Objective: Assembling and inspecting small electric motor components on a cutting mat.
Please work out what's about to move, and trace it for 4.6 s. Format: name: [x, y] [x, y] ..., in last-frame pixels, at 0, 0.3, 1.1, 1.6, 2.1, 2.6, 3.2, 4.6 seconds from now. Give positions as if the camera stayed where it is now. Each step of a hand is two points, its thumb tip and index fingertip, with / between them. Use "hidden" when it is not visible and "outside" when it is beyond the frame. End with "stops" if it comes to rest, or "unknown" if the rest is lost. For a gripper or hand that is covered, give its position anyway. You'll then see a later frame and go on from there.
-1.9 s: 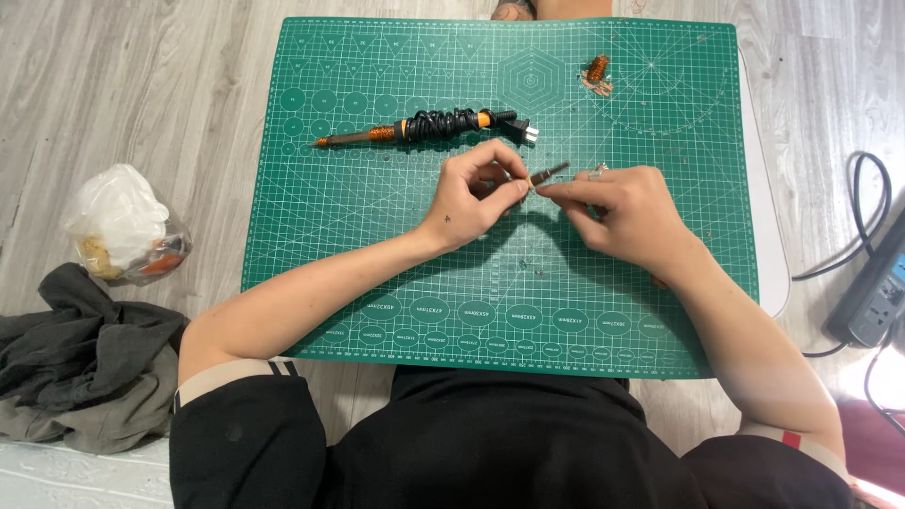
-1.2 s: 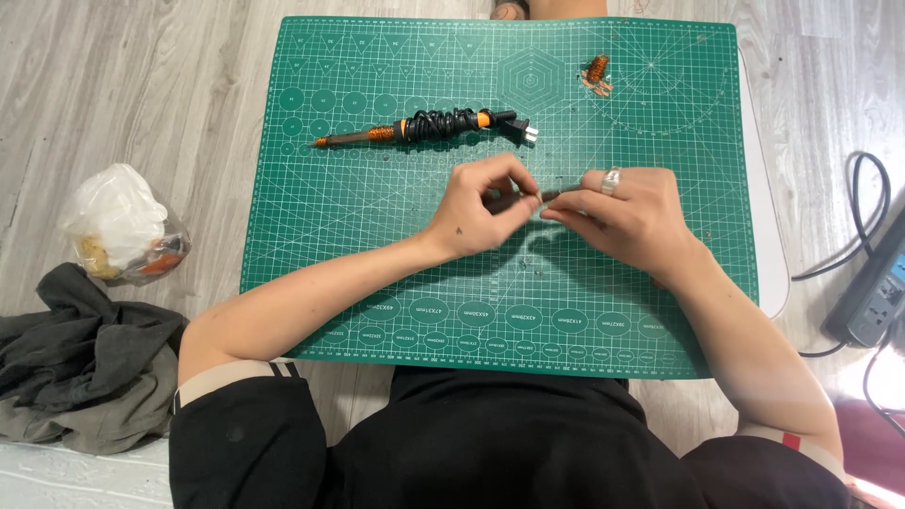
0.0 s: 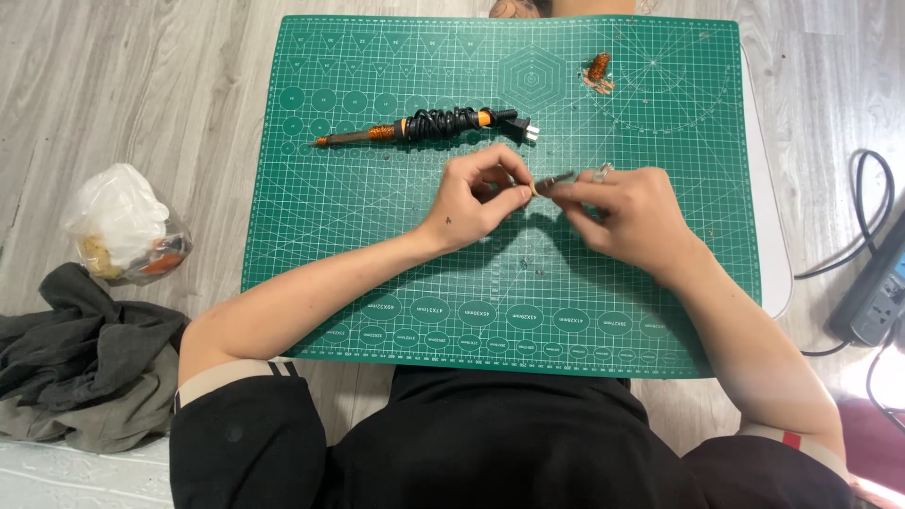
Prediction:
brown-handled screwdriver: [534, 188] [533, 230] [530, 181] [534, 190] [534, 225] [527, 216] [533, 188] [530, 205]
left hand: [526, 189]/[531, 183] [538, 232]/[544, 211] [524, 180]/[530, 176] [528, 188]/[532, 183] [539, 225]/[547, 202] [539, 218]/[543, 212] [527, 188]/[533, 182] [536, 206]/[543, 199]
right hand: [561, 194]/[553, 201] [564, 183]/[563, 187] [567, 201]/[547, 200] [575, 193]/[557, 202] [559, 194]/[559, 195] [562, 202]/[566, 210] [584, 193]/[559, 200] [564, 195]/[565, 205]

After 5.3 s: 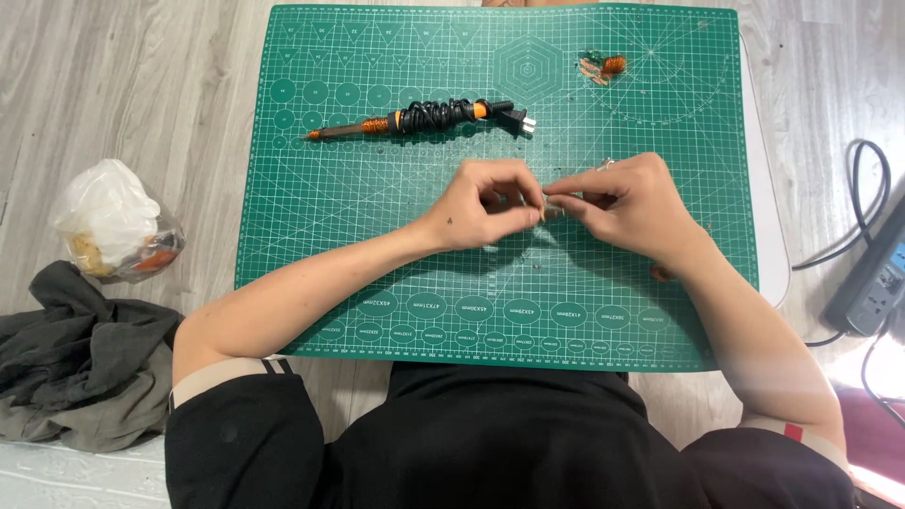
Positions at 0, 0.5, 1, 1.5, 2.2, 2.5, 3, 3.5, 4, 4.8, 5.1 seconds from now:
brown-handled screwdriver: [526, 208] [524, 223] [531, 186] [520, 182] [529, 208] [530, 197] [513, 153] [518, 173] [531, 183] [540, 212] [538, 215]
thin copper wire: [544, 202] [543, 220] [538, 186] [533, 179] [542, 204] [537, 196] [513, 155] [525, 171] [536, 185] [547, 210] [549, 214]
left hand: [536, 211]/[544, 206] [537, 227]/[540, 219] [528, 186]/[538, 180] [525, 178]/[539, 169] [537, 211]/[540, 203] [531, 193]/[535, 194] [509, 154]/[517, 152] [518, 168]/[525, 162] [525, 181]/[532, 176] [549, 232]/[557, 176] [551, 231]/[554, 204]
right hand: [561, 197]/[550, 195] [556, 197]/[560, 206] [574, 183]/[566, 190] [558, 221]/[539, 229] [584, 181]/[559, 174] [606, 144]/[583, 139] [567, 206]/[545, 186] [551, 189]/[528, 191] [559, 180]/[541, 184] [573, 170]/[572, 178] [570, 178]/[573, 193]

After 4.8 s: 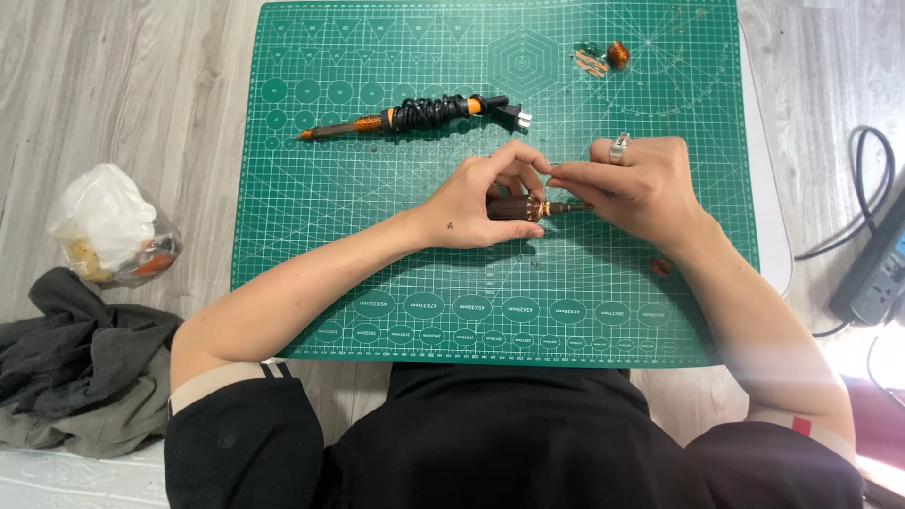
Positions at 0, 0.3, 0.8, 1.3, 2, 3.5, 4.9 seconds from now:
brown-handled screwdriver: [532, 209] [530, 212] [522, 178] [523, 189] [524, 210] [531, 218] [527, 191]
thin copper wire: [539, 206] [540, 211] [530, 175] [535, 187] [537, 208] [539, 218] [535, 188]
left hand: [541, 229]/[547, 173] [543, 228]/[546, 201] [537, 191]/[531, 166] [538, 205]/[535, 179] [542, 225]/[542, 199] [540, 224]/[541, 192] [540, 196]/[537, 179]
right hand: [564, 166]/[563, 174] [560, 174]/[564, 189] [560, 179]/[554, 186] [563, 187]/[546, 187] [557, 190]/[563, 197] [558, 179]/[553, 184] [548, 203]/[553, 210]

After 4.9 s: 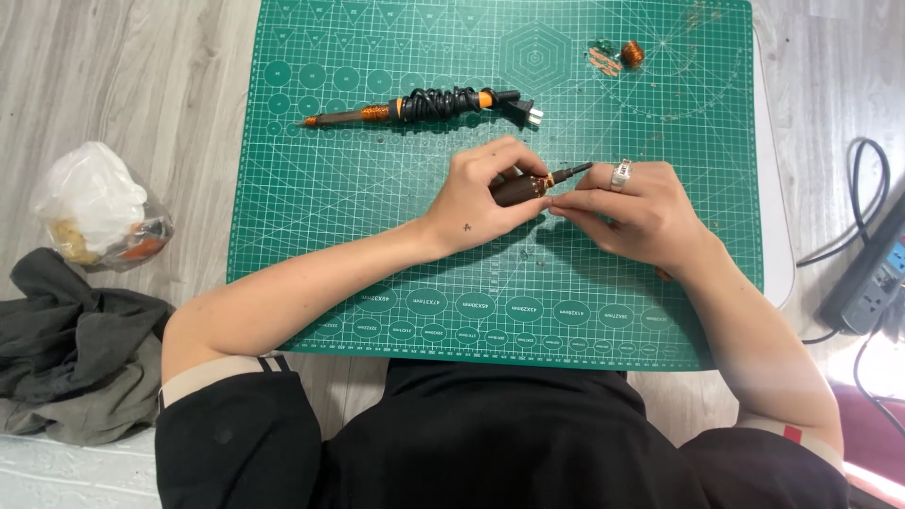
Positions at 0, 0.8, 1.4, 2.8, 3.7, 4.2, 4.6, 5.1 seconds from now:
brown-handled screwdriver: [536, 185] [535, 173] [534, 173] [541, 218] [539, 198] [535, 186] [534, 180] [541, 219]
thin copper wire: [546, 182] [543, 171] [541, 172] [550, 217] [547, 197] [544, 184] [543, 180] [549, 219]
left hand: [550, 190]/[547, 173] [544, 185]/[539, 163] [544, 187]/[539, 162] [546, 233]/[555, 187] [545, 203]/[550, 187] [543, 191]/[543, 174] [545, 193]/[540, 171] [548, 234]/[556, 178]
right hand: [558, 198]/[563, 205] [571, 188]/[562, 197] [575, 186]/[563, 191] [564, 198]/[565, 195] [568, 185]/[579, 202] [568, 188]/[565, 199] [574, 189]/[561, 194] [567, 175]/[571, 179]

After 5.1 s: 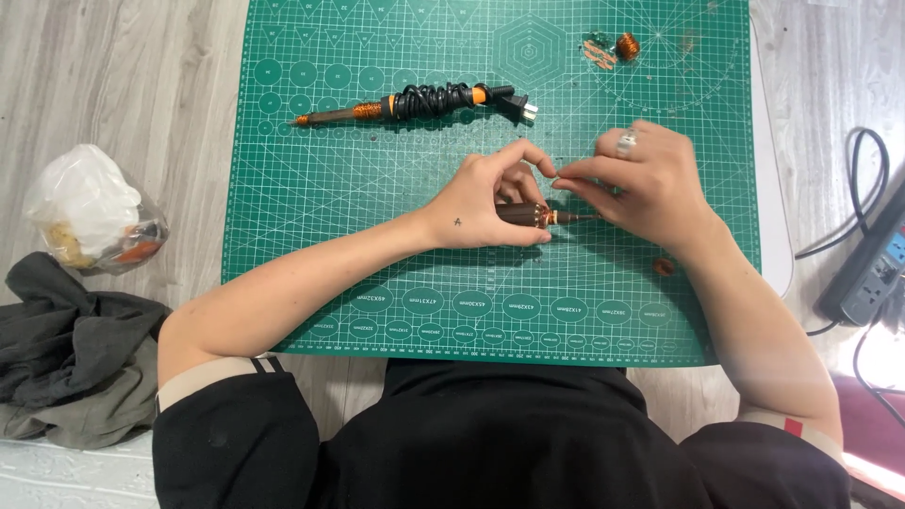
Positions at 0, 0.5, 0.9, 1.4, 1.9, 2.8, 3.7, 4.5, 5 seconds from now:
brown-handled screwdriver: [537, 216] [534, 189] [530, 173] [537, 214] [534, 186] [538, 216] [530, 172] [539, 221] [532, 177]
thin copper wire: [546, 216] [544, 188] [537, 170] [546, 214] [542, 185] [545, 216] [537, 171] [548, 221] [539, 175]
left hand: [545, 231]/[552, 175] [544, 197]/[545, 176] [537, 186]/[535, 161] [542, 232]/[548, 184] [544, 193]/[545, 174] [543, 234]/[549, 185] [537, 186]/[535, 163] [545, 238]/[559, 173] [540, 187]/[537, 167]
right hand: [563, 172]/[567, 176] [565, 189]/[565, 196] [577, 186]/[560, 191] [567, 167]/[567, 173] [564, 185]/[569, 198] [566, 180]/[570, 182] [578, 189]/[561, 194] [563, 180]/[569, 182] [558, 186]/[558, 193]

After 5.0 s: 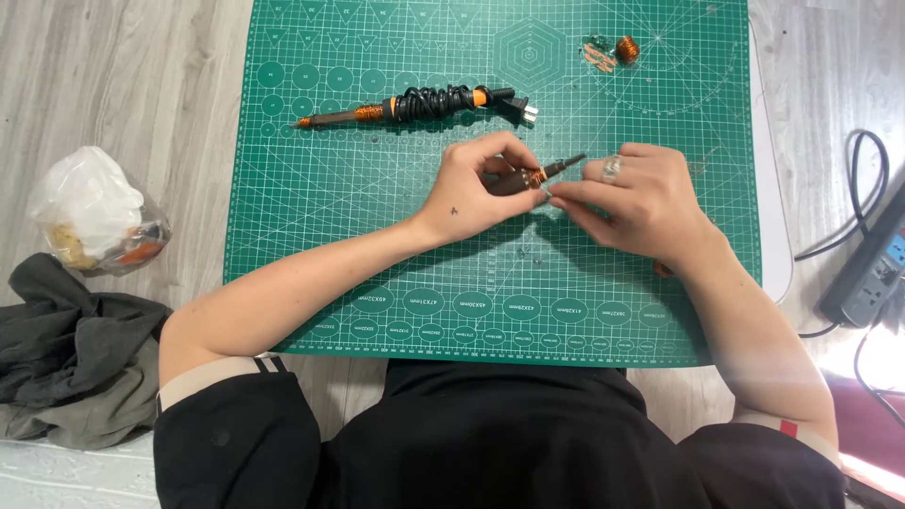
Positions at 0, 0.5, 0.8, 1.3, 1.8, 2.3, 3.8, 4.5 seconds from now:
brown-handled screwdriver: [532, 177] [532, 175] [537, 217] [538, 217] [526, 169] [529, 173] [533, 179] [535, 215]
thin copper wire: [539, 175] [539, 173] [545, 219] [546, 217] [533, 167] [538, 172] [536, 179] [544, 215]
left hand: [540, 187]/[537, 167] [538, 192]/[534, 163] [542, 236]/[551, 183] [544, 231]/[548, 207] [535, 183]/[529, 158] [541, 191]/[534, 161] [527, 181]/[533, 171] [528, 224]/[550, 169]
right hand: [557, 186]/[558, 193] [572, 176]/[561, 186] [572, 164]/[570, 168] [574, 160]/[573, 166] [565, 181]/[557, 194] [576, 186]/[556, 196] [579, 178]/[564, 191] [564, 166]/[560, 168]

